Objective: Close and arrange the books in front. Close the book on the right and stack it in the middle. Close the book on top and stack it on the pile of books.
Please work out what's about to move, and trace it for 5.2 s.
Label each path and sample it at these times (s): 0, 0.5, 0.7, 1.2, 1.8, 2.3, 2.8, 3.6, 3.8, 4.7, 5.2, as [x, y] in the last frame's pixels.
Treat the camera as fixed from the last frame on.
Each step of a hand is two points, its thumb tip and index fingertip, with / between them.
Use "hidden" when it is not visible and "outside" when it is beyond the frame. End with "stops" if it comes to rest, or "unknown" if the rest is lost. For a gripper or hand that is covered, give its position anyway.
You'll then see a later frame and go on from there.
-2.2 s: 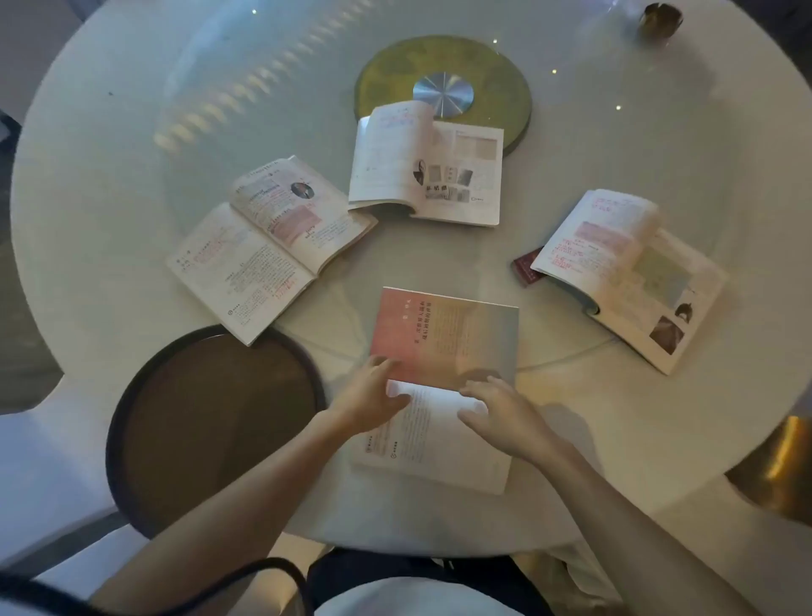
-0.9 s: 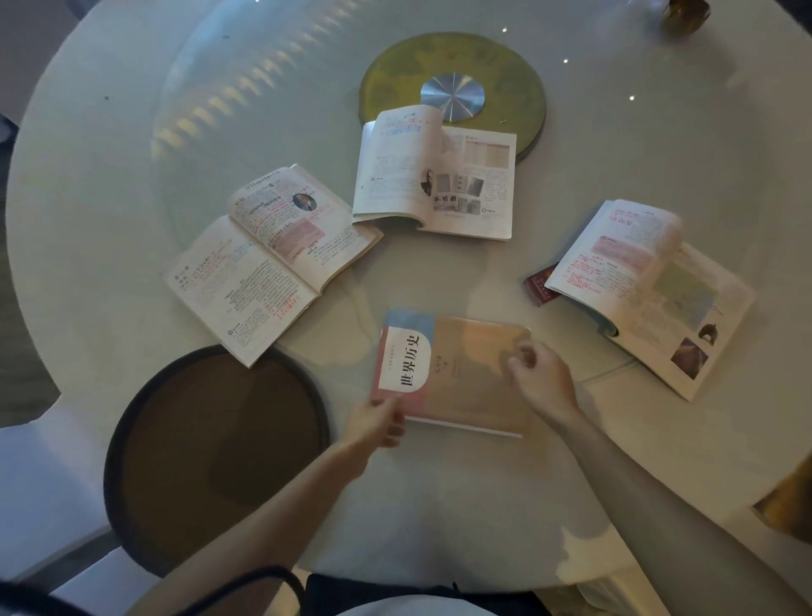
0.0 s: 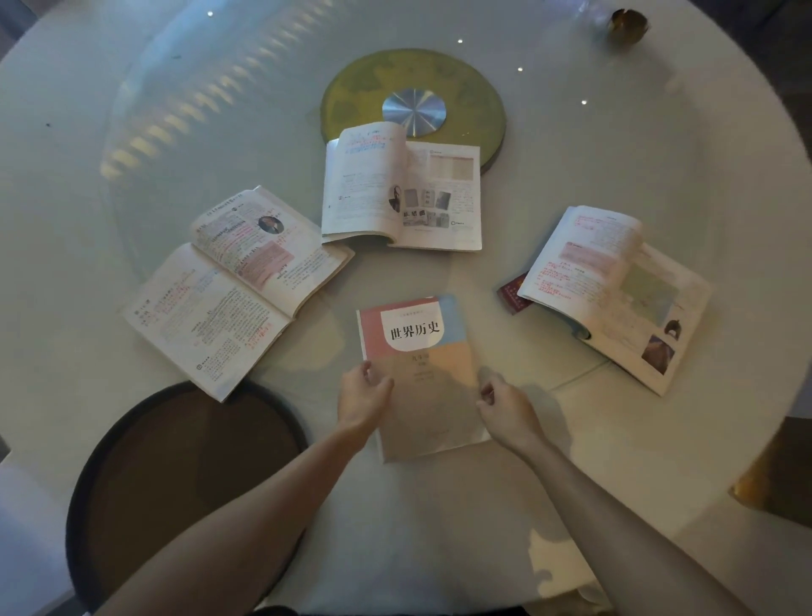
tan World History book with red and blue top: [422, 377] [440, 375] [440, 375] [440, 375] [440, 375] [440, 375] [440, 375] hidden hidden hidden hidden
Chinese History book with horse chariot cover: [617, 291] [617, 291] [619, 292] [603, 298] [637, 320] [618, 327] [590, 315] [420, 372] [421, 379] [426, 398] [426, 398]
left hand: [387, 379]/[378, 365] [539, 311]/[523, 301] [583, 281]/[553, 263] [595, 263]/[553, 251] [689, 286]/[677, 296] [635, 318]/[613, 310] [595, 305]/[599, 300] [385, 399]/[383, 390] [377, 404]/[364, 393] [349, 226]/[328, 223] [358, 201]/[344, 221]
right hand: [483, 405]/[483, 400] [619, 352]/[619, 358] [668, 349]/[675, 355] [676, 350]/[669, 361] [689, 337]/[672, 339] [681, 345]/[671, 360] [659, 332]/[654, 334] [465, 363]/[467, 370] [465, 367]/[465, 367] [464, 237]/[472, 241] [460, 218]/[461, 221]

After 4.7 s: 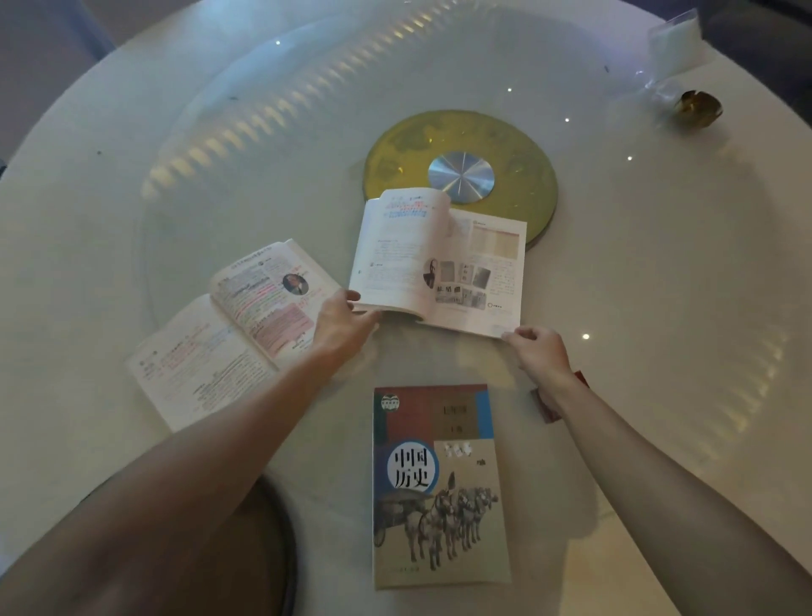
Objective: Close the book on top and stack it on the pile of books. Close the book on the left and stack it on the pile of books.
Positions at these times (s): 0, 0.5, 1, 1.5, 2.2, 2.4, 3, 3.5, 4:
Chinese History book with yellow cover: [439, 264] [444, 264] [444, 270] [468, 289] [450, 353] [439, 402] [440, 474] [438, 480] [433, 487]
left hand: [379, 304]/[357, 294] [392, 272]/[374, 289] [399, 284]/[393, 272] [431, 305]/[411, 303] [401, 401]/[398, 371] [387, 458]/[385, 425] [390, 529]/[390, 484] [392, 532]/[390, 499] [262, 410]/[247, 398]
right hand: [504, 330]/[511, 331] [500, 301]/[501, 304] [502, 322]/[498, 312] [494, 328]/[495, 317] [500, 408]/[495, 373] [491, 454]/[486, 423] [496, 518]/[498, 501] [492, 522]/[489, 518] [379, 365]/[394, 339]

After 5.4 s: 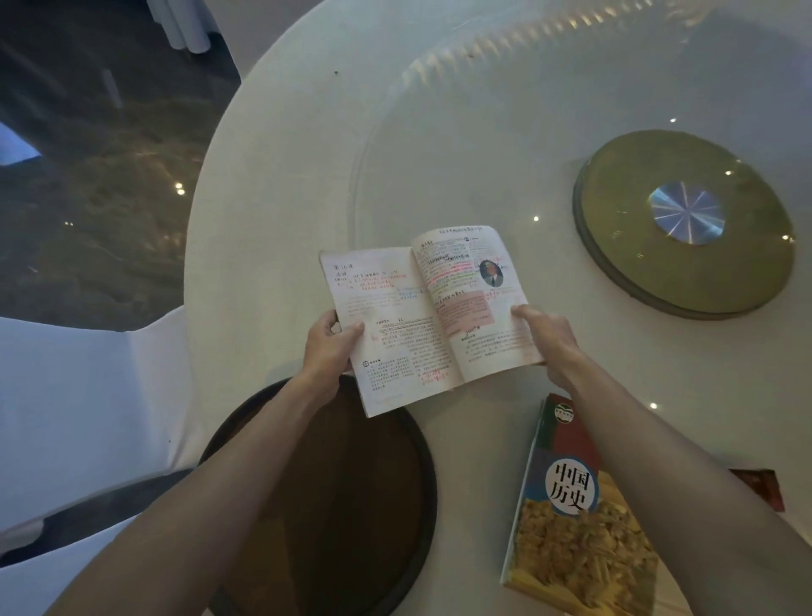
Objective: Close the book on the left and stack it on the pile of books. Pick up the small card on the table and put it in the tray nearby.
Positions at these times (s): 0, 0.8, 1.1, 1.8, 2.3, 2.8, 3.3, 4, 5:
World History book with warship cover: [434, 318] [489, 382] [487, 407] [596, 475] [597, 520] [597, 520] [613, 461] [626, 446] [626, 446]
small dark red card: [757, 488] [757, 488] [757, 488] [757, 488] [757, 488] [757, 488] [757, 488] [743, 486] [495, 417]
left hand: [358, 324]/[359, 314] [490, 381]/[494, 385] [479, 434]/[474, 415] [523, 472]/[518, 454] [537, 522]/[535, 498] [530, 520]/[536, 529] [558, 452]/[561, 456] [751, 480]/[734, 452] [473, 426]/[467, 412]
right hand: [515, 312]/[509, 325] [522, 398]/[503, 390] [517, 446]/[514, 421] [648, 537]/[640, 503] [644, 579]/[640, 572] [650, 575]/[658, 608] [657, 520]/[646, 536] [780, 507]/[792, 498] [508, 424]/[516, 420]

